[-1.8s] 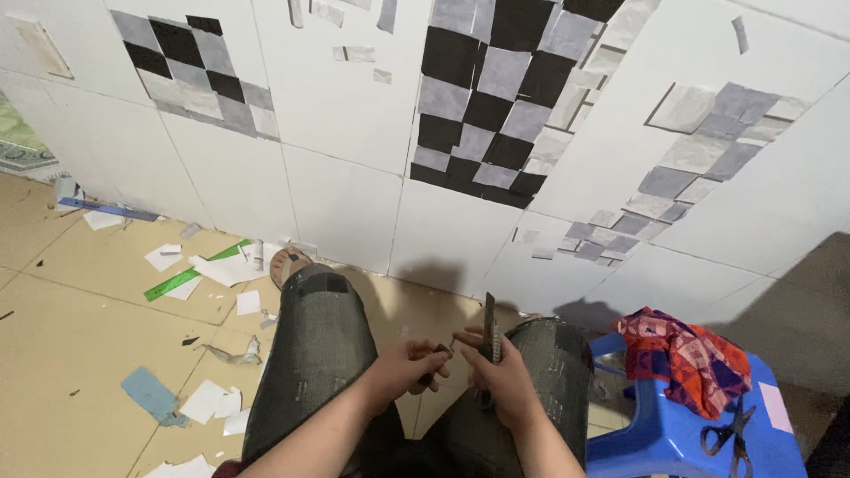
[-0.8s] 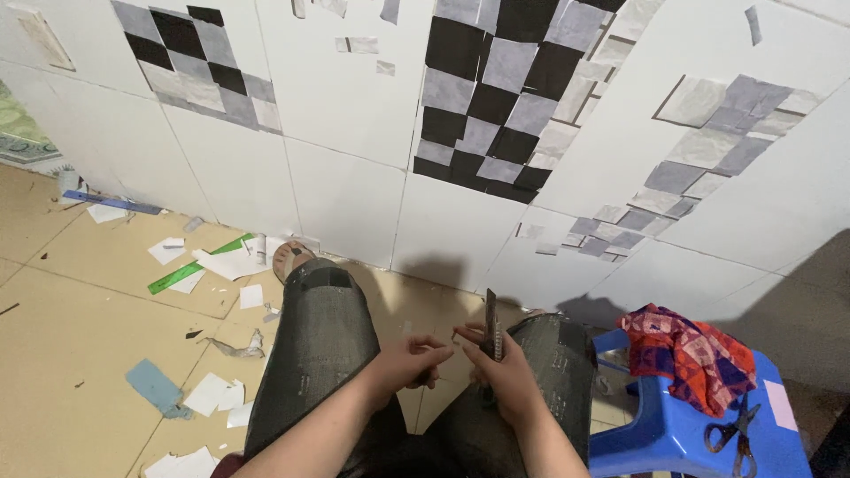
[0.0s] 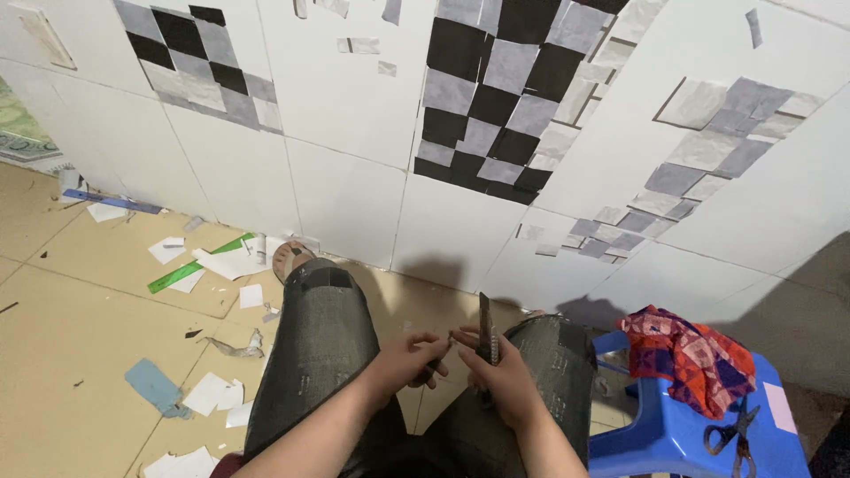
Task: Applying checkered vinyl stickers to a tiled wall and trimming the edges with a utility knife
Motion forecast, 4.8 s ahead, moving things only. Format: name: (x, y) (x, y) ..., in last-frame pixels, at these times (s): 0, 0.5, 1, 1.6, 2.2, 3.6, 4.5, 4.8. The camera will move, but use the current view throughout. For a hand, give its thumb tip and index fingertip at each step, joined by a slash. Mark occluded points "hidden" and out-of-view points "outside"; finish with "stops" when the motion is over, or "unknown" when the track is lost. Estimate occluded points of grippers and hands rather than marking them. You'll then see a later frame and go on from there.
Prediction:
left hand: (449, 337)/(445, 353) (447, 349)/(447, 353) (444, 344)/(444, 353) (442, 334)/(450, 349) (444, 336)/(442, 355) (443, 344)/(440, 356) (452, 356)/(446, 368) (455, 358)/(447, 368)

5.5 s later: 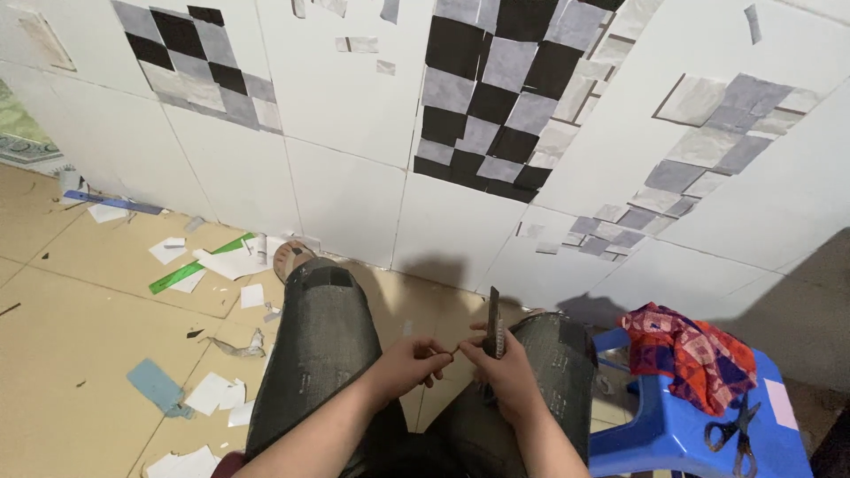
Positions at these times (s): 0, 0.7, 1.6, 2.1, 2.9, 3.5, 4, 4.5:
dark narrow vinyl sticker strip: (434, 360) (434, 362) (435, 364) (432, 363) (432, 360) (447, 348) (437, 356) (436, 357)
left hand: (450, 355)/(447, 363) (448, 344)/(452, 354) (451, 353)/(456, 364) (453, 352)/(454, 363) (443, 332)/(451, 345) (438, 320)/(459, 326) (440, 334)/(447, 312) (439, 336)/(452, 335)

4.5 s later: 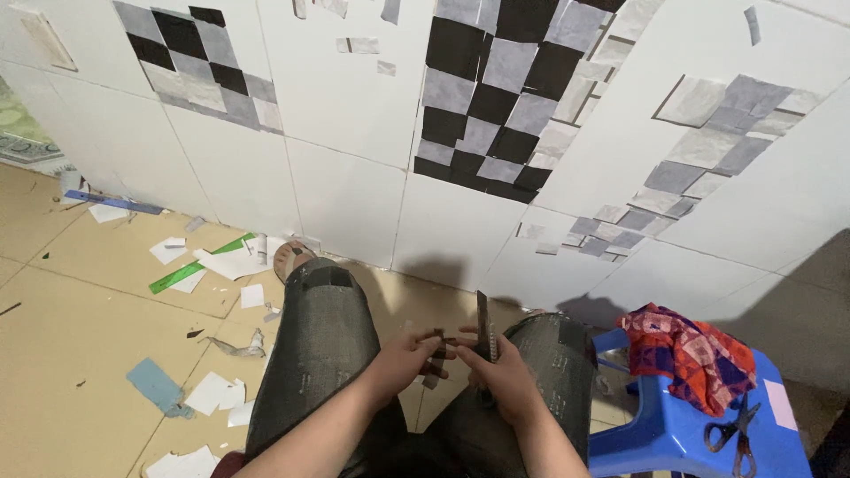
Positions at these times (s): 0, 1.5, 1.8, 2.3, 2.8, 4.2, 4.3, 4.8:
utility knife: (485, 343) (491, 339) (490, 340) (493, 340) (491, 341) (525, 335) stops
dark narrow vinyl sticker strip: (436, 357) (440, 359) (441, 359) (440, 364) (441, 366) (469, 342) (469, 340) (438, 329)
left hand: (439, 336)/(452, 335) (445, 337)/(452, 348) (446, 342)/(453, 350) (448, 346)/(456, 353) (450, 351)/(457, 357) (449, 354)/(464, 367) (449, 351)/(464, 365) (439, 334)/(454, 322)
right hand: (459, 344)/(460, 332) (460, 344)/(470, 332) (458, 346)/(468, 330) (463, 345)/(470, 328) (459, 345)/(468, 330) (495, 328)/(509, 321) (497, 324)/(510, 323) (502, 319)/(507, 325)

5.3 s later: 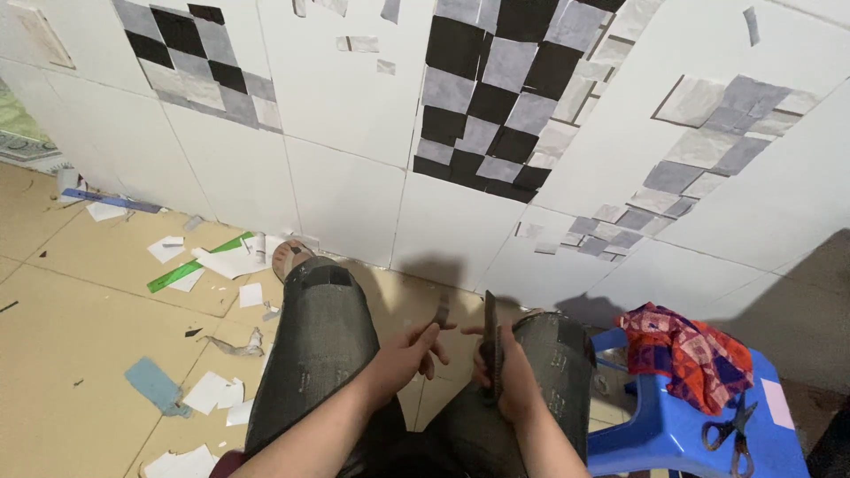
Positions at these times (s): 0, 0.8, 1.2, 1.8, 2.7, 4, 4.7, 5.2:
utility knife: (491, 343) (469, 355) (460, 356) (459, 354) (457, 350) stops
left hand: (436, 325)/(456, 326) (432, 323)/(433, 348) (429, 325)/(440, 315) (426, 331)/(428, 331) (411, 338)/(419, 340) (416, 334)/(425, 332) (419, 331)/(418, 344) (418, 330)/(419, 332)
right hand: (506, 318)/(461, 332) (464, 338)/(450, 317) (455, 345)/(450, 366) (448, 347)/(456, 370) (444, 348)/(455, 367) (444, 347)/(450, 363) (442, 348)/(448, 366) (446, 343)/(456, 366)

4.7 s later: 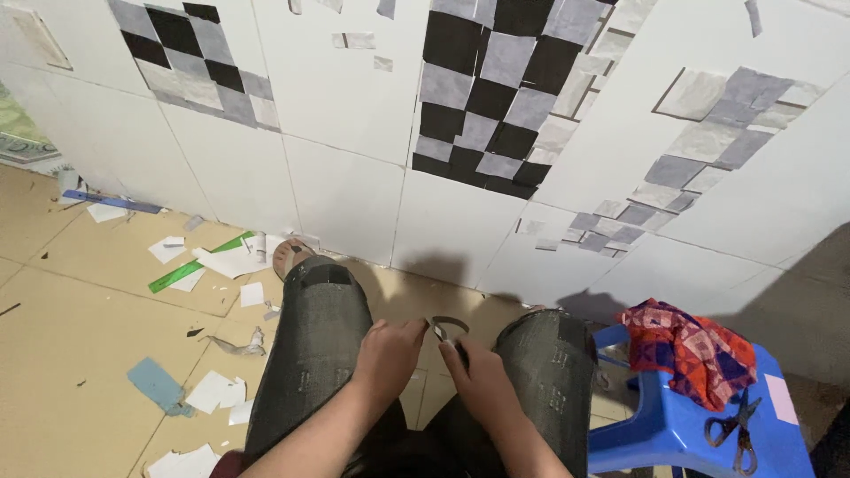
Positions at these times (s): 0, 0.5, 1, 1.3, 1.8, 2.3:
dark narrow vinyl sticker strip: (449, 320) (448, 314) (434, 309) (432, 311) (439, 302) (449, 325)
left hand: (419, 329)/(418, 342) (418, 328)/(419, 330) (419, 322)/(417, 335) (423, 322)/(429, 341) (422, 317)/(436, 325) (432, 327)/(429, 292)
right hand: (442, 346)/(448, 363) (447, 341)/(457, 363) (461, 335)/(461, 355) (437, 355)/(450, 368) (448, 344)/(456, 363) (452, 340)/(461, 362)

